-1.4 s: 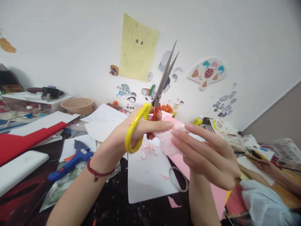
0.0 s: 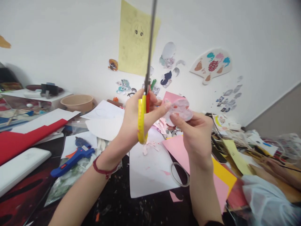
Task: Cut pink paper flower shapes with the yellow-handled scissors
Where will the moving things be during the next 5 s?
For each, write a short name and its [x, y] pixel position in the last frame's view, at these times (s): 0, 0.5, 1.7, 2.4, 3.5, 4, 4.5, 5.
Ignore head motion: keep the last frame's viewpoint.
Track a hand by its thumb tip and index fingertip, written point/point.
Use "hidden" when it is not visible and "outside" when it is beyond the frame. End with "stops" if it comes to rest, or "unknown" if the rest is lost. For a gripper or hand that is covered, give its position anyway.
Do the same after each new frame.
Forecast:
yellow-handled scissors: [146, 88] [151, 89] [145, 84] [146, 83] [147, 85] [141, 86] [152, 87] [155, 88]
folded pink paper with flower template: [177, 109] [186, 107] [176, 108] [177, 108] [175, 108] [173, 107] [178, 113] [176, 120]
left hand: [172, 107]/[156, 106] [174, 112]/[159, 107] [171, 109]/[157, 106] [171, 109]/[157, 107] [179, 107]/[158, 103] [171, 105]/[155, 103] [178, 111]/[161, 106] [180, 116]/[166, 107]
right hand: [171, 116]/[171, 116] [179, 114]/[181, 118] [186, 119]/[196, 103] [184, 118]/[195, 105] [182, 113]/[184, 113] [191, 112]/[189, 110] [180, 113]/[182, 115] [177, 119]/[178, 122]

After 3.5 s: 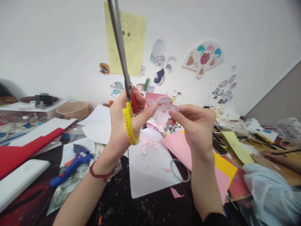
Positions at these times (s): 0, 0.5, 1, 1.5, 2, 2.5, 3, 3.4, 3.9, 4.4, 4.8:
yellow-handled scissors: [129, 88] [123, 89] [134, 89] [137, 90] [139, 91] [143, 94] [146, 96] [139, 90] [142, 95] [144, 96] [148, 99]
folded pink paper with flower template: [161, 107] [159, 107] [164, 111] [162, 119] [166, 112] [169, 107] [171, 108] [187, 102] [185, 105] [179, 105] [180, 106]
left hand: [163, 106]/[143, 104] [156, 104]/[140, 104] [164, 110]/[147, 107] [166, 115]/[151, 107] [165, 110]/[149, 108] [164, 115]/[149, 111] [165, 116]/[151, 112] [157, 99]/[146, 106] [167, 113]/[151, 111] [170, 114]/[152, 112] [171, 116]/[154, 114]
right hand: [169, 111]/[171, 111] [177, 109]/[175, 108] [167, 112]/[169, 113] [165, 118]/[165, 121] [172, 112]/[175, 113] [173, 108]/[176, 111] [162, 116]/[163, 117] [173, 110]/[177, 119] [170, 113]/[174, 118] [165, 114]/[169, 118] [165, 115]/[169, 118]

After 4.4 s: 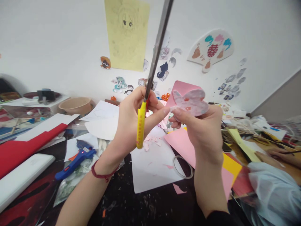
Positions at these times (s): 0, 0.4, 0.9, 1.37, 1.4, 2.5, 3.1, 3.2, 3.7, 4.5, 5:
yellow-handled scissors: [148, 89] [153, 93] [169, 100] [177, 110] [178, 110] [181, 111] [181, 111] [181, 111] [182, 112] [179, 111] [178, 110]
folded pink paper with flower template: [188, 100] [188, 101] [238, 92] [253, 91] [251, 92] [247, 95] [242, 98] [242, 98] [243, 99] [247, 97] [256, 92]
left hand: [177, 109]/[156, 107] [178, 112]/[159, 109] [179, 120]/[167, 103] [182, 124]/[170, 117] [182, 124]/[171, 117] [194, 121]/[174, 118] [185, 125]/[171, 120] [184, 125]/[171, 120] [184, 123]/[171, 120] [184, 121]/[169, 119] [184, 120]/[164, 120]
right hand: [171, 110]/[175, 114] [170, 110]/[175, 114] [204, 98]/[206, 105] [213, 98]/[214, 107] [211, 98]/[213, 107] [209, 100]/[214, 104] [210, 101]/[214, 99] [209, 101]/[211, 99] [208, 102]/[210, 103] [209, 101]/[227, 100] [215, 98]/[221, 103]

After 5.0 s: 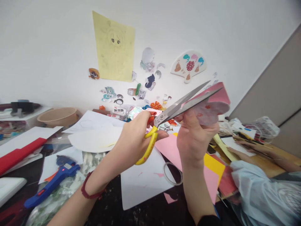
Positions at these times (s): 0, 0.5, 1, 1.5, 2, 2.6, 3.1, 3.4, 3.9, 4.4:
yellow-handled scissors: [160, 119] [153, 114] [154, 117] [158, 119] [159, 120] [160, 119] [161, 120] stops
folded pink paper with flower template: [208, 104] [208, 101] [209, 101] [207, 103] [211, 104] [214, 105] [215, 105] [215, 105] stops
left hand: [165, 127]/[148, 128] [158, 127]/[151, 121] [159, 127]/[150, 124] [163, 128]/[150, 126] [169, 129]/[151, 127] [163, 130]/[150, 127] [155, 133]/[150, 127] [155, 134]/[149, 128] [161, 131]/[151, 130] [159, 132]/[154, 129]
right hand: [184, 108]/[189, 112] [185, 108]/[189, 111] [186, 107]/[189, 113] [181, 111]/[190, 114] [183, 112]/[193, 115] [184, 113]/[195, 116] [187, 113]/[199, 116] [185, 112]/[195, 117] [187, 112]/[197, 116] [188, 113]/[201, 117]

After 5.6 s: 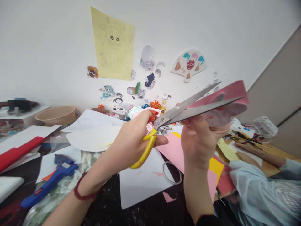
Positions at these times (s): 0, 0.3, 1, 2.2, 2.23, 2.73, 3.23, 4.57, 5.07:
yellow-handled scissors: [161, 121] [161, 120] [161, 121] [158, 123] [158, 123] [158, 126] [158, 127] hidden [155, 123]
folded pink paper with flower template: [220, 104] [220, 103] [221, 104] [223, 108] [223, 108] [222, 111] [221, 114] [216, 110] [212, 109]
left hand: [161, 133]/[150, 130] [156, 134]/[148, 131] [157, 135]/[151, 129] [159, 137]/[143, 130] [158, 137]/[143, 130] [154, 138]/[142, 132] [146, 139]/[140, 134] unknown
right hand: [189, 112]/[198, 114] [189, 112]/[200, 113] [189, 113]/[203, 113] [190, 119]/[202, 127] [191, 119]/[202, 127] [190, 122]/[204, 132] [191, 124]/[207, 133] [190, 121]/[200, 130] [189, 121]/[198, 124]

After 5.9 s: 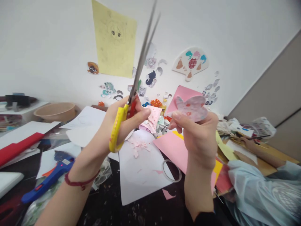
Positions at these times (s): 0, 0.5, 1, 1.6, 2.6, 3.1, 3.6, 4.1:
yellow-handled scissors: [133, 95] [138, 98] [142, 101] [150, 104] [159, 115] [158, 115] stops
folded pink paper with flower template: [188, 105] [169, 109] [164, 110] [163, 118] [199, 101] [207, 103] [190, 104] [186, 106]
left hand: [151, 110]/[139, 116] [155, 116]/[142, 115] [153, 117]/[142, 115] [152, 119]/[143, 118] [159, 123]/[148, 116] [159, 122]/[148, 119] [159, 121]/[145, 115] [157, 124]/[145, 119]
right hand: [172, 113]/[176, 123] [156, 116]/[159, 123] [158, 115]/[163, 125] [161, 118]/[163, 120] [191, 100]/[192, 112] [197, 101]/[198, 119] [181, 105]/[184, 116] [178, 109]/[184, 119]

